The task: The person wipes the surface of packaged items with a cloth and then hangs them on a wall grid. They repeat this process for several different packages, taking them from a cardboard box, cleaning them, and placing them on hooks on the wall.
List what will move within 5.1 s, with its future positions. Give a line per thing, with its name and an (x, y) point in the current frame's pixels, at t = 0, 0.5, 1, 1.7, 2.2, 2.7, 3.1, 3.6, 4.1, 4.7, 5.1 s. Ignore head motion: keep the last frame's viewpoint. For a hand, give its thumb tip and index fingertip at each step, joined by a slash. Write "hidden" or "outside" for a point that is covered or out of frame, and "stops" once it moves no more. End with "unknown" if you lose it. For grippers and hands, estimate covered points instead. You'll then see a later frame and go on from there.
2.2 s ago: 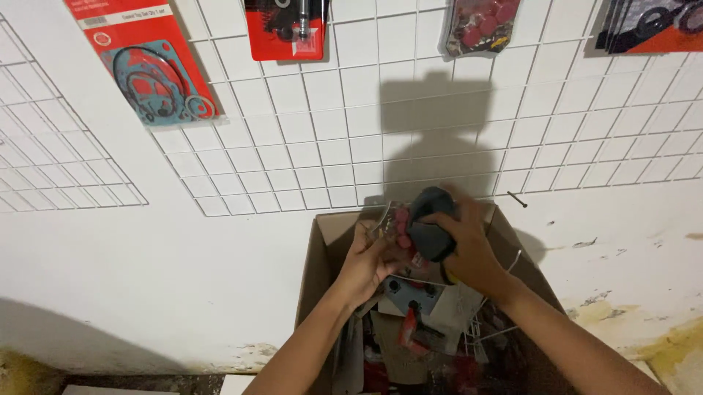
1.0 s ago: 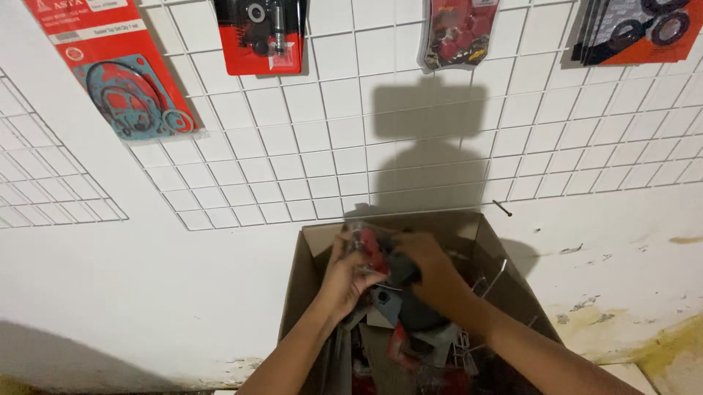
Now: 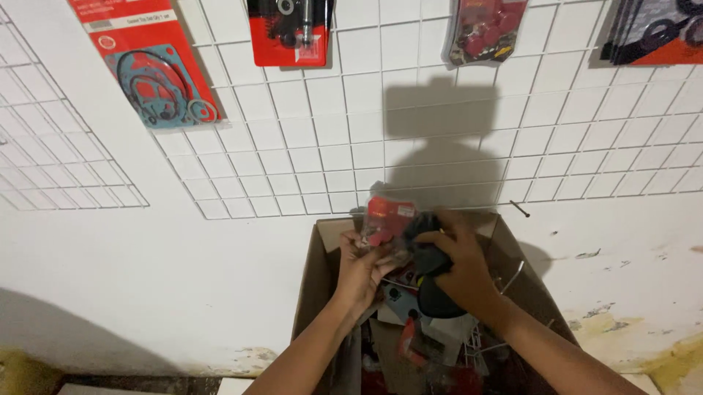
red blister pack of rollers: (387, 226) (393, 227) (396, 230) (391, 235) (400, 248) (398, 247) (394, 244) (409, 251) (394, 233) stops
dark gray and yellow cloth: (433, 272) (434, 266) (438, 264) (409, 258) (426, 248) (428, 238) (416, 253) (438, 247) (449, 262) (430, 265) (437, 263)
left hand: (386, 247)/(368, 234) (386, 253)/(386, 238) (388, 249)/(394, 234) (376, 236)/(398, 225) (386, 239)/(400, 224) (383, 222)/(388, 220) (386, 227)/(385, 229) (398, 229)/(397, 225) (371, 221)/(375, 210) (366, 226)/(372, 215) (367, 229)/(385, 213)
right hand: (437, 266)/(415, 238) (428, 273)/(418, 248) (434, 268)/(420, 245) (406, 281)/(399, 246) (430, 266)/(412, 242) (432, 245)/(416, 234) (423, 254)/(398, 239) (444, 248)/(420, 225) (438, 252)/(427, 237) (440, 273)/(413, 248) (436, 275)/(417, 240)

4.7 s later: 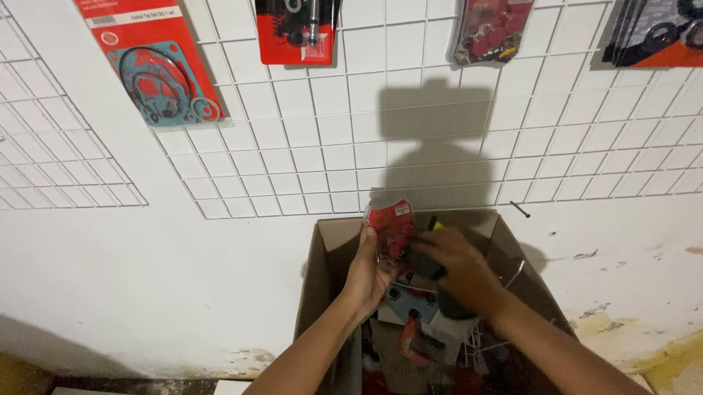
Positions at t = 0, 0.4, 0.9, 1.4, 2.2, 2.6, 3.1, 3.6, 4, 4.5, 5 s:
red blister pack of rollers: (391, 232) (392, 233) (392, 234) (410, 236) (404, 236) (405, 237) (389, 231) (395, 232) (405, 230) (413, 248) (401, 234)
dark gray and yellow cloth: (431, 266) (437, 264) (427, 269) (423, 268) (422, 258) (426, 257) (438, 287) (429, 286) (416, 264) (438, 245) (419, 270)
left hand: (367, 226)/(372, 215) (368, 229)/(386, 213) (369, 231)/(384, 217) (390, 239)/(409, 227) (387, 225)/(407, 233) (397, 220)/(405, 233) (366, 227)/(366, 221) (370, 221)/(365, 221) (384, 231)/(382, 220) (402, 221)/(391, 215) (379, 231)/(382, 227)
right hand: (440, 273)/(413, 248) (437, 275)/(417, 240) (434, 288)/(410, 254) (440, 268)/(412, 242) (422, 262)/(400, 251) (424, 258)/(406, 250) (441, 271)/(418, 249) (439, 280)/(411, 255) (424, 262)/(395, 248) (454, 245)/(421, 227) (423, 292)/(405, 252)

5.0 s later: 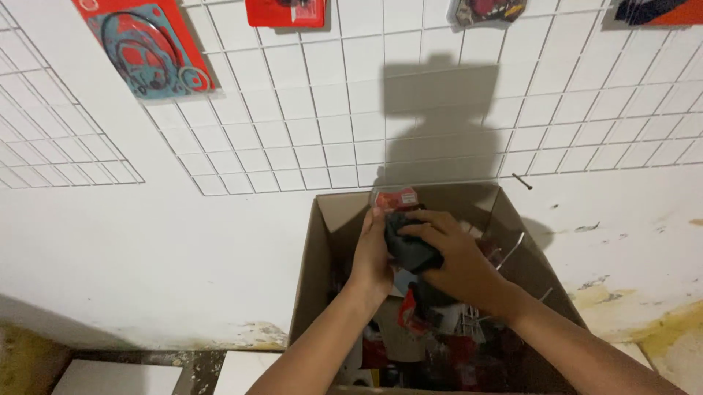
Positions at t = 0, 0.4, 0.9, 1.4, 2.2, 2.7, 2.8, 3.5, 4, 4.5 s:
red blister pack of rollers: (395, 211) (392, 218) (395, 212) (388, 213) (409, 217) (410, 217) (408, 220) (405, 223) (402, 220) (395, 222)
dark gray and yellow cloth: (413, 246) (432, 264) (418, 265) (408, 249) (440, 268) (429, 253) (417, 250) (422, 250) (419, 251) (413, 256)
left hand: (373, 207)/(377, 203) (373, 201)/(371, 201) (372, 207)/(369, 207) (361, 208)/(358, 209) (408, 221)/(403, 208) (376, 207)/(405, 211) (374, 212)/(410, 216) (387, 208)/(416, 214) (372, 200)/(400, 204) (365, 193)/(385, 206)
right hand: (416, 267)/(398, 228) (432, 238)/(406, 218) (429, 251)/(402, 240) (415, 261)/(399, 253) (412, 231)/(426, 215) (428, 245)/(410, 217) (422, 251)/(400, 233) (431, 243)/(404, 231) (432, 254)/(413, 243) (433, 264)/(407, 249)

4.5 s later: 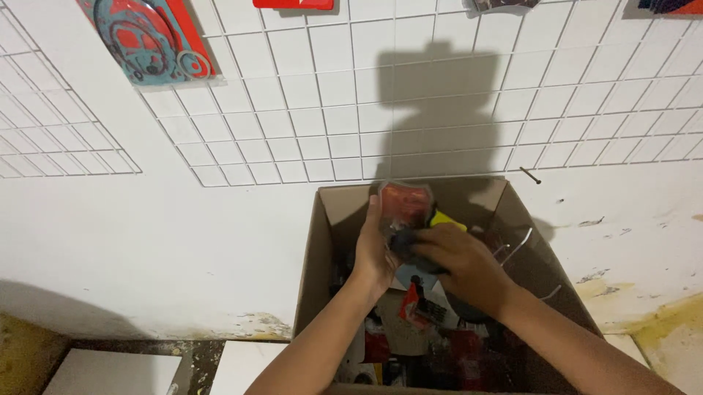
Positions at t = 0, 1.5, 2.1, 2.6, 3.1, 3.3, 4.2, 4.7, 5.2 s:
dark gray and yellow cloth: (422, 248) (431, 238) (468, 268) (457, 265) (449, 261) (435, 269) (432, 248) (426, 241) (441, 267)
left hand: (375, 183)/(393, 196) (397, 191)/(415, 205) (388, 190)/(405, 201) (398, 192)/(416, 199) (381, 185)/(396, 187) (374, 192)/(395, 196) (397, 200)/(423, 208) (390, 200)/(415, 209) (378, 192)/(409, 201)
right hand: (441, 255)/(415, 240) (432, 251)/(406, 237) (446, 230)/(444, 203) (450, 230)/(429, 205) (443, 246)/(428, 224) (433, 262)/(412, 241) (441, 250)/(413, 228) (434, 263)/(407, 252) (442, 259)/(423, 246)

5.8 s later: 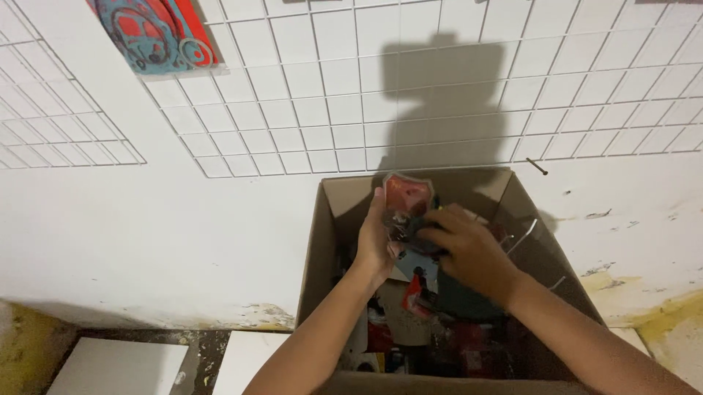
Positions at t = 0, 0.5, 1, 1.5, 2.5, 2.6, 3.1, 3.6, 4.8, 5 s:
red blister pack of rollers: (406, 205) (417, 207) (419, 207) (396, 209) (518, 99) (562, 51) outside outside outside outside
dark gray and yellow cloth: (446, 263) (437, 232) (439, 250) (474, 269) (441, 269) stops
left hand: (379, 174)/(414, 187) (399, 188)/(422, 202) (398, 186)/(408, 196) (380, 178)/(393, 188) (460, 115)/(455, 110) (485, 82)/(478, 71) outside outside outside (484, 43)/(459, 33)
right hand: (446, 250)/(424, 233) (429, 250)/(404, 238) (439, 265)/(407, 247) (457, 237)/(443, 217) (536, 130)/(537, 104) (572, 89)/(577, 65) outside outside outside (490, 97)/(506, 78)

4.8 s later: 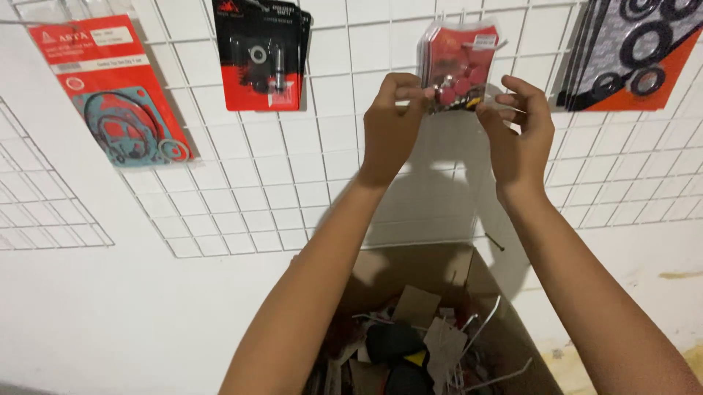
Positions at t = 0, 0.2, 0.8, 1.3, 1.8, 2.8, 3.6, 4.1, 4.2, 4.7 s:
red blister pack of rollers: (459, 68) (454, 102) (454, 102) (454, 102) hidden hidden hidden hidden hidden hidden
dark gray and yellow cloth: (400, 355) (400, 355) (415, 383) (422, 390) (427, 362) (415, 297) (415, 308) (416, 312) (409, 289) (407, 285)
red blister pack of rollers: hidden hidden hidden hidden (381, 296) (365, 288) (361, 299) (379, 305) (385, 305) (384, 291)
left hand: (435, 91)/(419, 84) (426, 154)/(408, 141) (340, 333)/(342, 327) (350, 329)/(346, 326) (373, 294)/(380, 284) (337, 273)/(350, 275) (346, 303)/(350, 290) (362, 299)/(368, 291) (364, 296)/(370, 288) (365, 293)/(378, 289)
right hand: (480, 108)/(501, 85) (438, 197)/(449, 182) (431, 364)/(417, 352) (415, 341)/(426, 344) (425, 293)/(416, 268) (430, 279)/(444, 246) (435, 260)/(450, 244) (421, 300)/(427, 265) (416, 305)/(409, 270) (395, 315)/(379, 307)

